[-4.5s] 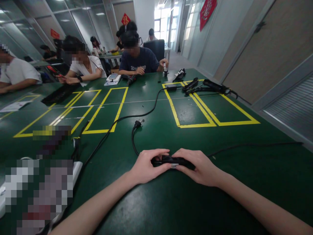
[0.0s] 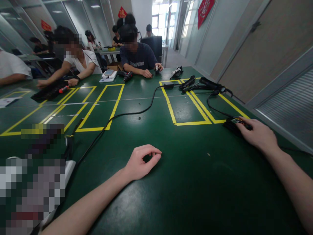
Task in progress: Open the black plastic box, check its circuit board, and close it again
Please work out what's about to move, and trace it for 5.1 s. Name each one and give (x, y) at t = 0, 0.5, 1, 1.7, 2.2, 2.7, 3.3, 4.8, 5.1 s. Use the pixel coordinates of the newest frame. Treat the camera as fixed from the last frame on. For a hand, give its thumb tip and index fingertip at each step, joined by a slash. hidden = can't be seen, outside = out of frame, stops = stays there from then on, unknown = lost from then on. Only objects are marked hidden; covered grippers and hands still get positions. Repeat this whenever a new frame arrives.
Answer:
black plastic box base: (239, 124) (205, 132) (150, 165) (158, 156) (158, 156) (158, 156) (158, 156) (158, 156) (159, 151)
black plastic box lid: (233, 128) (202, 139) (167, 188) (171, 182) (171, 182) (171, 182) (166, 172) stops
green circuit board with black power cord: (239, 121) (204, 132) (163, 172) (161, 156) (158, 145) (157, 142) (158, 142) (158, 152) (159, 150)
left hand: (159, 155)/(162, 156) (160, 155)/(162, 156) (159, 165)/(157, 161) (154, 153)/(153, 154) (148, 144)/(148, 142) (145, 143)/(149, 141) (145, 143)/(149, 141) (145, 153)/(147, 154) (146, 151)/(149, 151)
right hand: (233, 122)/(234, 120) (201, 134)/(199, 126) (164, 177)/(154, 163) (173, 155)/(168, 155) (177, 145)/(171, 143) (175, 174)/(169, 158) (164, 180)/(159, 167) (178, 150)/(175, 152) (175, 151)/(168, 149)

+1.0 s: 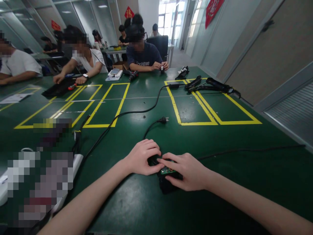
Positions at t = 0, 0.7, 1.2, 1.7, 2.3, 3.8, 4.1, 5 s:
black plastic box base: (156, 161) (164, 153) (164, 153) (164, 153) (164, 153) (164, 153) (164, 149) (165, 149)
black plastic box lid: (170, 185) (175, 180) (175, 180) (175, 180) (170, 170) stops
green circuit board with black power cord: (167, 170) (165, 154) (163, 144) (162, 141) (162, 141) (163, 150) (163, 149) (165, 148)
left hand: (163, 163)/(161, 159) (158, 151)/(157, 152) (153, 142)/(153, 140) (150, 141)/(153, 139) (150, 141)/(153, 139) (150, 151)/(151, 152) (151, 149)/(153, 149) (154, 148)/(157, 151)
right hand: (168, 175)/(158, 161) (177, 154)/(173, 153) (182, 144)/(176, 142) (180, 172)/(173, 157) (168, 178)/(163, 165) (182, 149)/(179, 151) (179, 150)/(172, 148) (180, 148)/(172, 148)

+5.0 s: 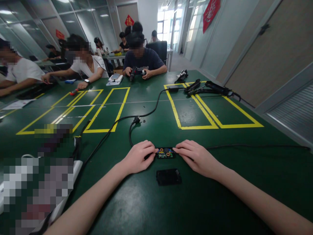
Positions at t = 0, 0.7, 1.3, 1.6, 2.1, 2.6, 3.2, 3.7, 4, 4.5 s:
black plastic box base: (165, 154) (166, 153) (166, 153) (166, 158) (166, 155) (166, 156) (170, 163) (169, 165) stops
black plastic box lid: (169, 177) (170, 178) (167, 159) (166, 154) (165, 151) (166, 151) (170, 159) (169, 161) (166, 159) (168, 161)
left hand: (154, 153)/(157, 156) (166, 192)/(160, 172) (161, 160)/(160, 154) (161, 160)/(162, 150) (161, 157)/(160, 148) (161, 159)/(160, 150) (168, 166)/(166, 155) (169, 168)/(168, 157) (170, 166)/(163, 162) (172, 169)/(162, 161)
right hand: (181, 153)/(173, 153) (177, 186)/(170, 175) (175, 165)/(167, 159) (177, 158)/(170, 151) (175, 155)/(168, 146) (175, 158)/(169, 149) (172, 162)/(170, 158) (172, 165)/(168, 158) (180, 163)/(168, 158) (174, 167)/(166, 157)

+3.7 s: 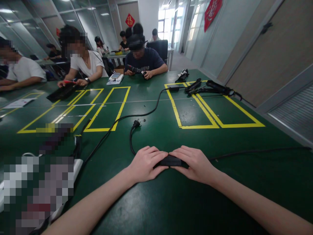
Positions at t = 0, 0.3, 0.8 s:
left hand: (169, 167)/(169, 156) (171, 165)/(163, 162) (173, 169)/(162, 160)
right hand: (172, 164)/(168, 157) (180, 162)/(168, 158) (174, 166)/(167, 157)

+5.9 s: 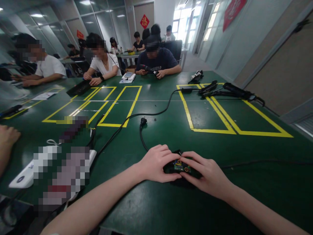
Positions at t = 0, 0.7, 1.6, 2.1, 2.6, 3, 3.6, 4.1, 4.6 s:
black plastic box base: (180, 180) (180, 168) (180, 168) (180, 168) (180, 168) (180, 168) (180, 168) (180, 168) (178, 166)
black plastic box lid: (175, 155) (177, 145) stops
green circuit board with black power cord: (182, 166) (181, 163) (179, 159) (179, 159) (178, 156) (178, 155) (181, 157) (182, 164) (180, 165)
left hand: (182, 176)/(179, 159) (179, 168)/(179, 155) (169, 154)/(170, 157) (169, 156)/(169, 159) (168, 153)/(169, 156) (169, 152)/(169, 154) (169, 150)/(167, 156) (170, 154)/(163, 164) (174, 171)/(172, 160)
right hand: (184, 168)/(177, 161) (185, 170)/(178, 154) (189, 164)/(182, 155) (188, 164)/(183, 151) (189, 161)/(185, 152) (192, 156)/(187, 156) (194, 158)/(189, 157) (195, 163)/(191, 164) (192, 165)/(188, 167)

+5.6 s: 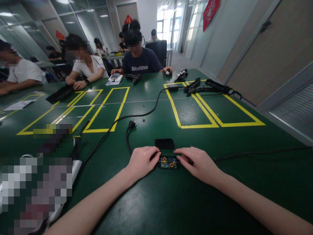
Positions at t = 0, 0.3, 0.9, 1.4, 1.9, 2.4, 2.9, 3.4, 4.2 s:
black plastic box lid: (164, 144) (165, 144) (168, 153) (169, 154) (169, 164) (171, 161) (171, 164) (168, 161) (170, 161)
left hand: (158, 153)/(159, 155) (157, 151)/(157, 144) (157, 151)/(159, 145) (158, 151)/(160, 150) (161, 160)/(161, 162) (169, 168)/(169, 158) (173, 172)/(169, 159) (172, 167)/(164, 165) (173, 170)/(163, 165)
right hand: (179, 157)/(174, 156) (179, 153)/(172, 143) (179, 154)/(173, 147) (178, 153)/(173, 149) (178, 163)/(174, 163) (174, 168)/(165, 156) (173, 168)/(167, 160) (182, 167)/(169, 164) (174, 171)/(165, 158)

